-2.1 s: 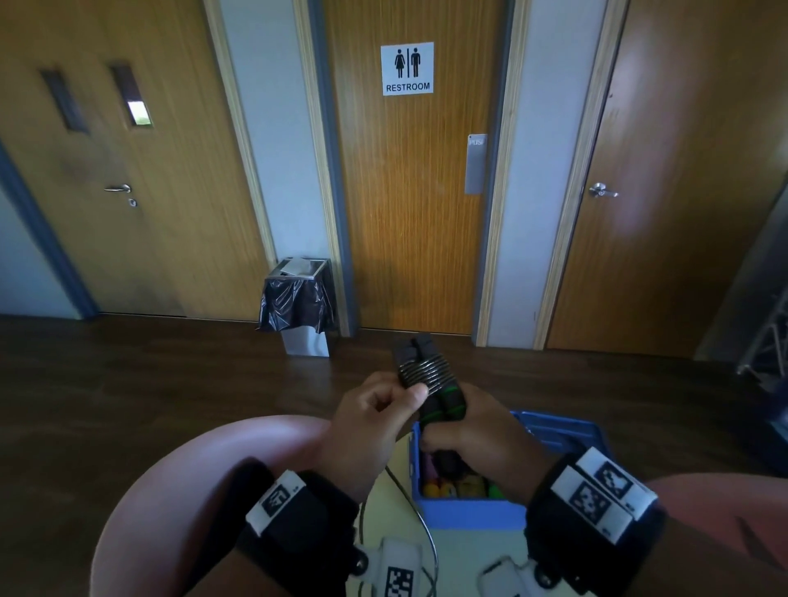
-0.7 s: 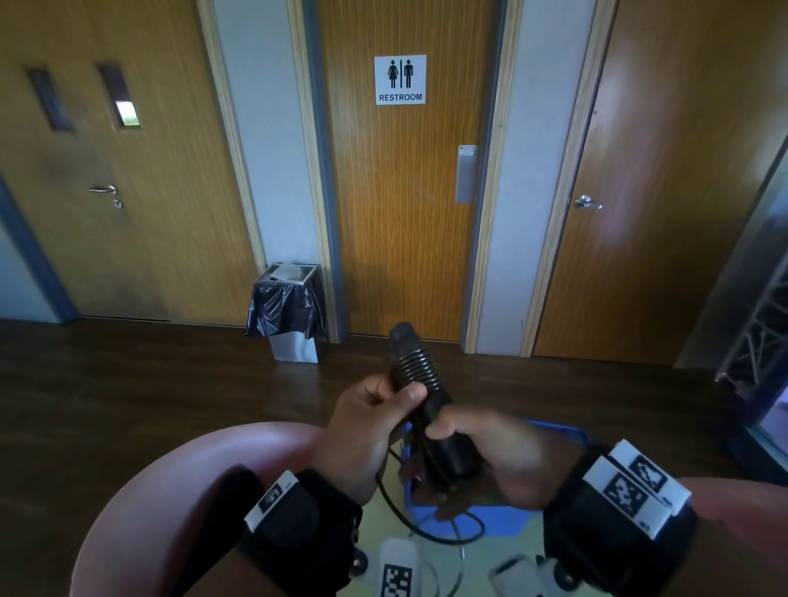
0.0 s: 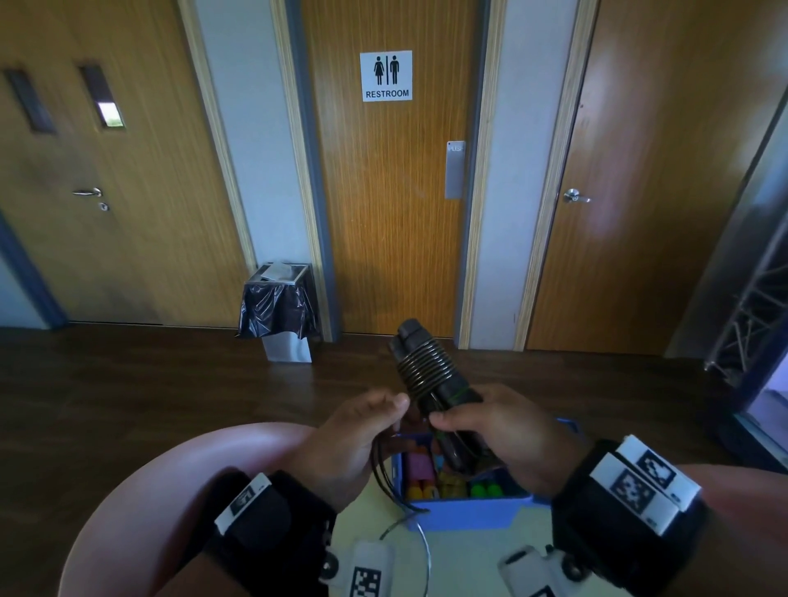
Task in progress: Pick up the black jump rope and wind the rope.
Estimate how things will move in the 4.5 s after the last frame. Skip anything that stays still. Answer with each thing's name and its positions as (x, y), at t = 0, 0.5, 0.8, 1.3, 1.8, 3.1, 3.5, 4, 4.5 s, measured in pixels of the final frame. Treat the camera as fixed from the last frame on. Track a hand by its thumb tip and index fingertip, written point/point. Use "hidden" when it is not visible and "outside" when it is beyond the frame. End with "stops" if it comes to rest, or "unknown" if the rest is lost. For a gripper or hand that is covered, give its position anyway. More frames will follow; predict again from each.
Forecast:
black jump rope with green-striped handles: (441, 394) (501, 399) (548, 384) (605, 391) (693, 420) (698, 418) (691, 421) (659, 408) (682, 415)
left hand: (421, 405)/(407, 425) (476, 379)/(469, 423) (543, 358)/(521, 394) (615, 374)/(579, 420) (669, 413)/(645, 451) (673, 417)/(674, 452) (678, 418)/(667, 466) (644, 401)/(620, 440) (700, 415)/(626, 429)
right hand: (428, 416)/(427, 420) (509, 399)/(478, 430) (561, 394)/(528, 429) (609, 441)/(611, 428) (751, 452)/(682, 452) (703, 395)/(672, 450) (690, 391)/(669, 463) (666, 434)/(623, 418) (757, 449)/(658, 438)

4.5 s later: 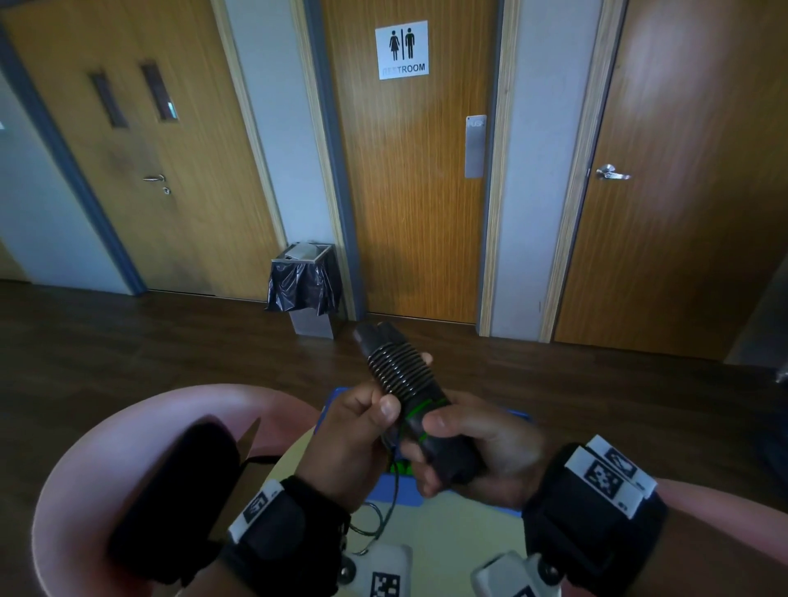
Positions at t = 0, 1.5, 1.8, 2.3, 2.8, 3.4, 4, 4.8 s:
black jump rope with green-striped handles: (417, 399) (209, 388) (201, 318) (205, 350) (168, 358) (191, 353) (196, 387) (120, 401)
left hand: (407, 398)/(417, 413) (198, 403)/(243, 347) (193, 340)/(210, 311) (201, 343)/(212, 351) (156, 338)/(202, 354) (163, 331)/(204, 354) (201, 373)/(221, 382) (111, 378)/(171, 397)
right hand: (416, 434)/(386, 419) (174, 416)/(196, 425) (245, 291)/(220, 356) (203, 363)/(216, 388) (136, 362)/(200, 342) (172, 354)/(189, 345) (232, 364)/(241, 384) (156, 318)/(178, 340)

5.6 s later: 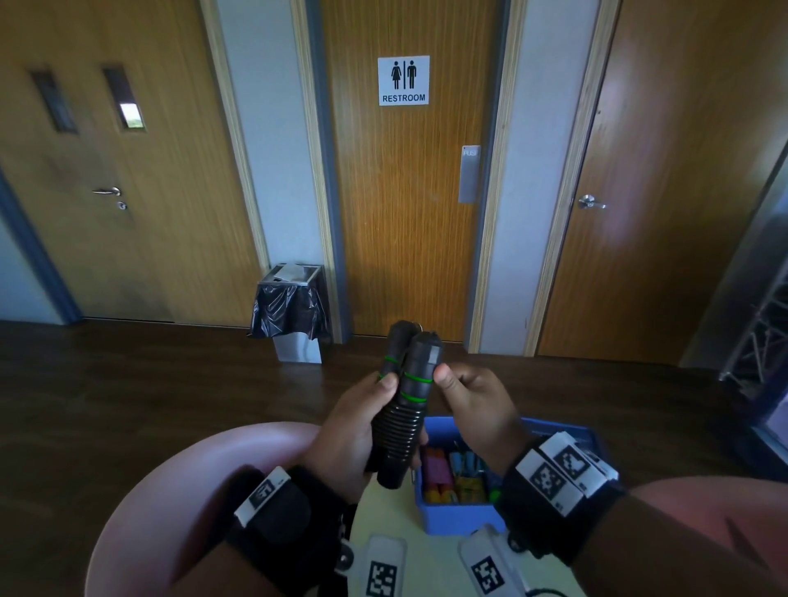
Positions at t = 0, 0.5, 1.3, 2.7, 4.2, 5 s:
black jump rope with green-striped handles: (404, 402) (399, 417) (464, 410) (618, 411) (610, 403) (568, 404)
left hand: (398, 372)/(419, 401) (393, 384)/(420, 424) (452, 374)/(481, 408) (593, 379)/(612, 393) (585, 368)/(597, 397) (566, 365)/(528, 380)
right hand: (431, 364)/(424, 396) (431, 367)/(417, 380) (484, 437)/(464, 370) (632, 401)/(676, 406) (652, 437)/(631, 432) (638, 477)/(668, 512)

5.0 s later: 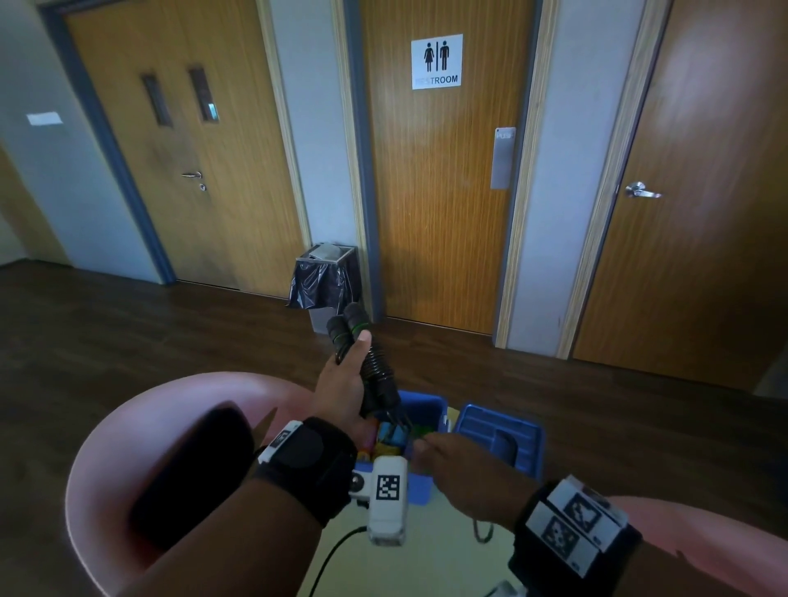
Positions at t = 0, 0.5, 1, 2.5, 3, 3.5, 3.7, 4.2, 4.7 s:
black jump rope with green-striped handles: (371, 366) (412, 439) (410, 419) (381, 458) (377, 443) (383, 440) (384, 431) (382, 428) (382, 420)
left hand: (372, 329)/(371, 346) (422, 421)/(430, 408) (425, 406)/(431, 381) (399, 473)/(380, 449) (389, 448)/(364, 441) (374, 396)/(387, 432) (373, 399)/(405, 417) (362, 394)/(395, 420) (366, 386)/(392, 392)
right hand: (413, 439)/(424, 473) (482, 417)/(468, 384) (426, 441)/(423, 438) (448, 408)/(465, 425) (404, 443)/(415, 471) (396, 457)/(399, 482) (366, 456)/(387, 482) (397, 418)/(416, 439) (401, 403)/(412, 429)

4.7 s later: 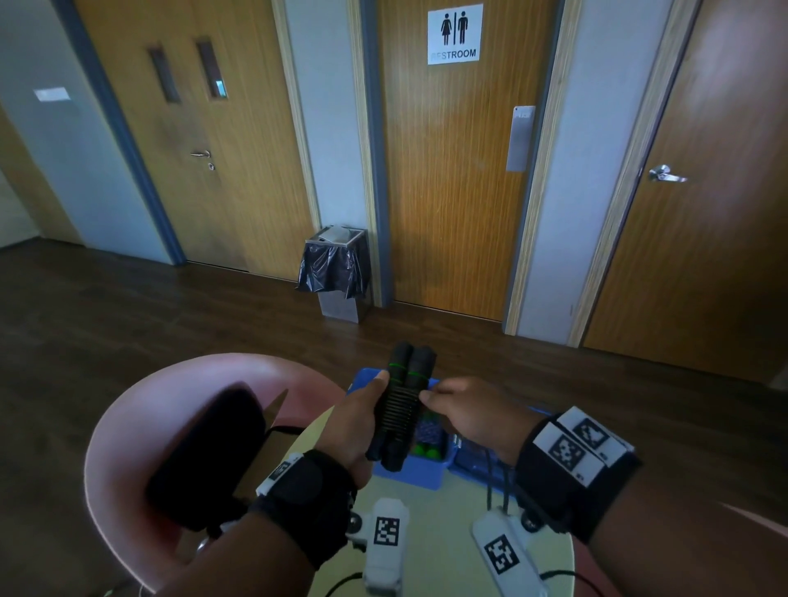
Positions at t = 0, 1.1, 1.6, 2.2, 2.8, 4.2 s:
black jump rope with green-striped handles: (400, 406) (398, 413) (383, 422) (300, 395) (242, 342) (406, 390)
left hand: (384, 372)/(411, 378) (393, 379)/(411, 410) (380, 390)/(406, 417) (307, 366)/(324, 395) (237, 306)/(271, 339) (404, 348)/(425, 387)
right hand: (421, 390)/(431, 416) (421, 402)/(424, 423) (414, 413)/(424, 422) (337, 391)/(338, 400) (243, 330)/(279, 311) (452, 383)/(448, 411)

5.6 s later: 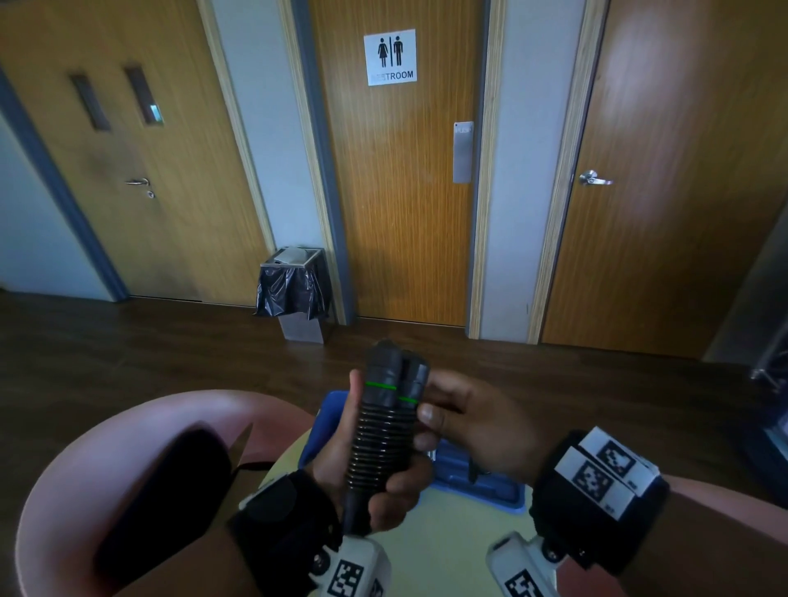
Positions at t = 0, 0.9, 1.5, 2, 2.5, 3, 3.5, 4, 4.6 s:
black jump rope with green-striped handles: (383, 431) (380, 417) (390, 422) (409, 415) (397, 412) (393, 411) (401, 426) (402, 417) (391, 419)
left hand: (370, 373)/(433, 436) (364, 365)/(414, 413) (388, 379)/(419, 412) (398, 365)/(423, 390) (414, 428)/(401, 397) (423, 410)/(409, 399) (394, 387)/(413, 419) (393, 377)/(421, 417) (380, 372)/(422, 418)
right hand: (417, 407)/(396, 392) (427, 420)/(422, 423) (397, 400)/(400, 373) (415, 372)/(419, 382) (417, 394)/(445, 419) (426, 407)/(432, 434) (425, 409)/(453, 434) (431, 406)/(453, 436) (409, 402)/(414, 403)

